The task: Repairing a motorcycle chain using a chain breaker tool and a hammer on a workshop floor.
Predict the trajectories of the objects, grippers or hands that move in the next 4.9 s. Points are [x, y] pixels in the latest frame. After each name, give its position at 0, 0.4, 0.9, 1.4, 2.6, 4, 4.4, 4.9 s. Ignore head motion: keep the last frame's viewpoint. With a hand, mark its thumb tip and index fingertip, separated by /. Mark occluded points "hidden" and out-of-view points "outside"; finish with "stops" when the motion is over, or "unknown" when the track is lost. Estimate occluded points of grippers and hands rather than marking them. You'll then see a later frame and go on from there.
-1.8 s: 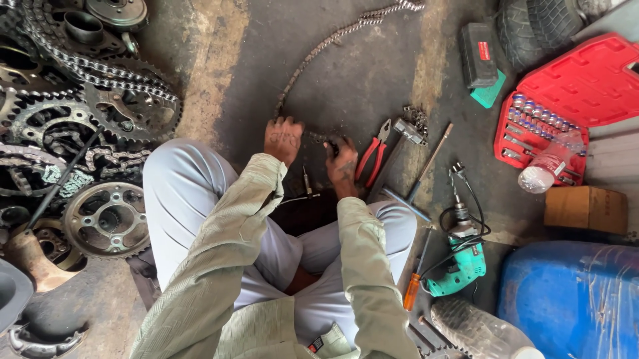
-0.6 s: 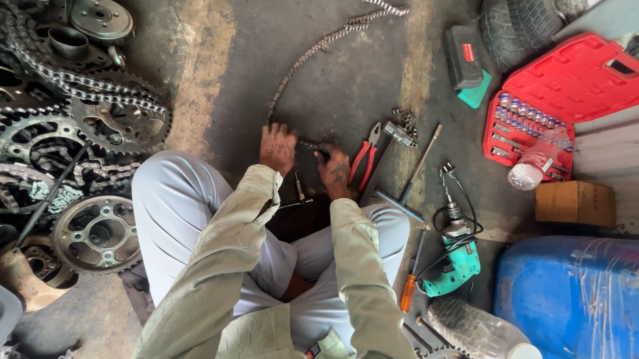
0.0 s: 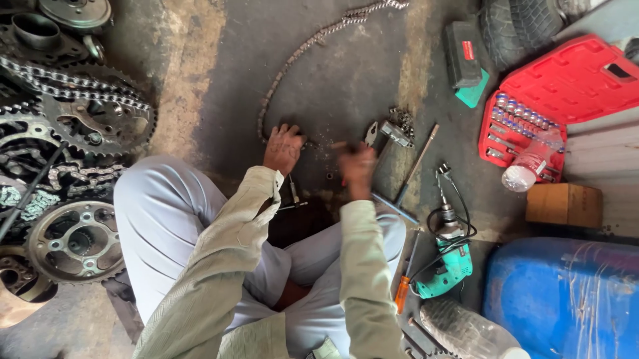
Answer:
steel hammer with dark handle: [383, 154] [382, 156] [412, 113] [356, 143] [352, 153] stops
left hand: [296, 144]/[302, 138] [295, 141]/[303, 134] [293, 138]/[301, 129] [295, 138]/[296, 125] [285, 142]/[287, 137] [283, 140]/[286, 132] [284, 141]/[288, 132] [286, 141]/[289, 137]
right hand: [347, 147]/[357, 146] [374, 150]/[387, 154] [416, 112]/[412, 116] [344, 132]/[358, 117] [329, 147]/[328, 125] stops

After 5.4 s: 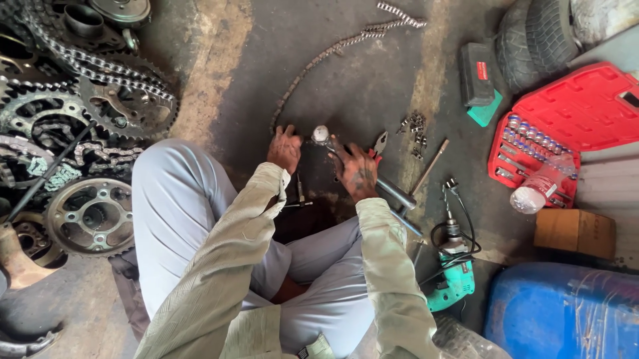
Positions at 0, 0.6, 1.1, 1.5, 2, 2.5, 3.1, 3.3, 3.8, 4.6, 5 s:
steel hammer with dark handle: [351, 160] [363, 155] [362, 150] [356, 159] [355, 158] [362, 158] [358, 160] [353, 156] stops
right hand: [332, 156]/[332, 137] [343, 149]/[345, 138] [345, 147]/[347, 128] [339, 154]/[339, 135] [339, 154]/[338, 133] [342, 158]/[345, 144] [341, 153]/[342, 133] [337, 151]/[336, 132] [334, 151]/[335, 133] [333, 153]/[333, 134] [338, 152]/[340, 132]

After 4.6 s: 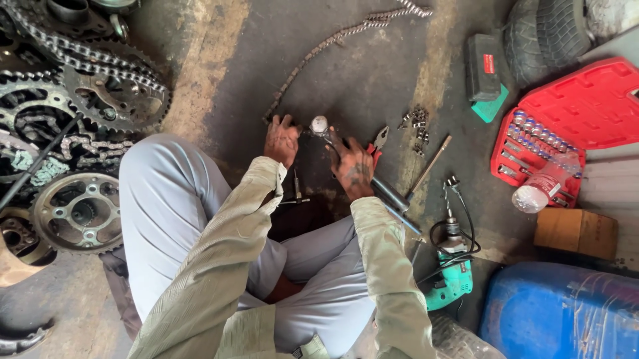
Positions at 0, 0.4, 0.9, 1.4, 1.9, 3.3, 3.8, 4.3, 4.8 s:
long motorcycle roller chain: [313, 52] [311, 55] [307, 62] [313, 57] [307, 69] [315, 61] [312, 67] [317, 56] [323, 66]
steel hammer with dark handle: [348, 155] [350, 155] [346, 161] [349, 160] [364, 157] [380, 163] stops
chain breaker tool with silver T-bar: [298, 189] [298, 189] [298, 189] [298, 189] [298, 189] [298, 189] [298, 189] [305, 215] [344, 168]
left hand: [292, 137]/[299, 129] [291, 137]/[298, 130] [287, 139]/[292, 132] [291, 142]/[299, 132] [287, 146]/[293, 138] [307, 142]/[314, 133] [311, 142]/[316, 133] [311, 141]/[315, 135] [314, 147]/[320, 140]
right hand: [329, 148]/[330, 129] [335, 148]/[337, 127] [328, 158]/[334, 136] [333, 154]/[331, 133] [353, 156]/[353, 135] [369, 159]/[378, 144] [333, 170]/[337, 164] [300, 211]/[295, 187] [353, 156]/[359, 153]

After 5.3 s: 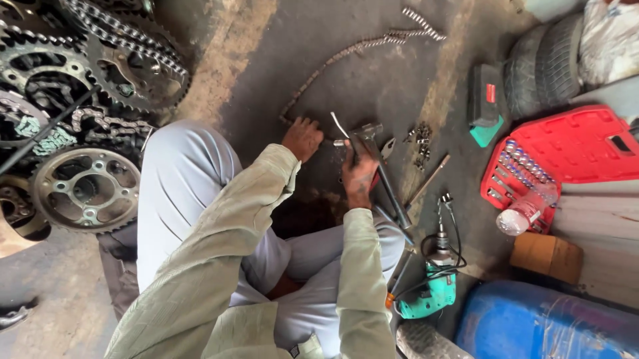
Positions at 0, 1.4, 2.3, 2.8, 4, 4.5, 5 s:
chain breaker tool with silver T-bar: [341, 136] [337, 134] [331, 136] [332, 135] stops
left hand: [317, 142]/[315, 141] [316, 139]/[316, 139] [316, 140]/[319, 140] [317, 140]/[315, 143] [329, 141]/[330, 132] [333, 138]/[332, 130] [331, 139]/[335, 133]
right hand: [349, 141]/[352, 135] [342, 141]/[345, 131] [343, 142]/[342, 132] [343, 142]/[343, 132] [354, 145]/[357, 125] [369, 169]/[381, 169] [371, 170]/[382, 170]

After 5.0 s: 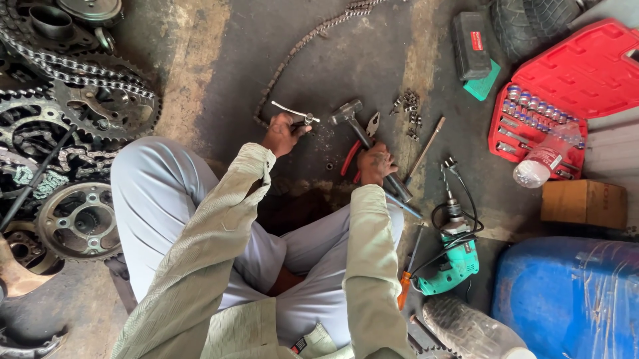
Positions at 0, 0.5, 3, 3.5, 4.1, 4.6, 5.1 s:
chain breaker tool with silver T-bar: [300, 119] [300, 118] [358, 135] [371, 118] [295, 115] [291, 130] [291, 131]
left hand: [307, 127]/[311, 120] [309, 127]/[311, 121] [376, 143]/[370, 130] [381, 135]/[375, 116] [299, 122]/[299, 117] [302, 138]/[296, 131] [304, 139]/[301, 133]

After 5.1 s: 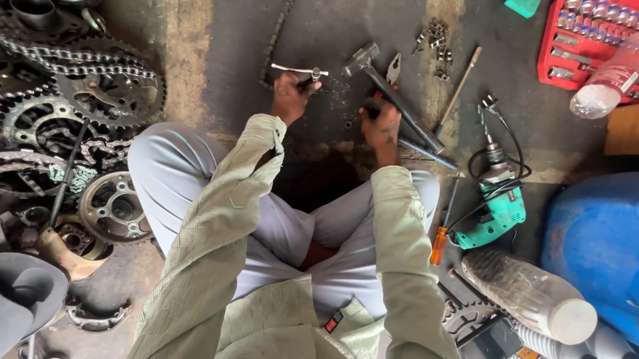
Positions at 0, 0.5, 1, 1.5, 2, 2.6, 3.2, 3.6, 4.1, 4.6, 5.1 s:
steel hammer with dark handle: [388, 94] [388, 94] [389, 90] [391, 81] [358, 110] [323, 124] [328, 123] [332, 122] [333, 121] [328, 121] [313, 125]
chain breaker tool with silver T-bar: [306, 76] [306, 74] [309, 79] [310, 82] [317, 79] [318, 83] [318, 82] [317, 79] [315, 80] [317, 80] [306, 90]
right hand: [361, 109]/[365, 102] [366, 104]/[370, 97] [388, 103]/[400, 97] [386, 92]/[402, 91] [344, 130]/[361, 112] [318, 142]/[340, 113] [321, 140]/[343, 113] [323, 139]/[347, 111] [324, 138]/[347, 111] [320, 141]/[346, 112] [313, 143]/[329, 127]

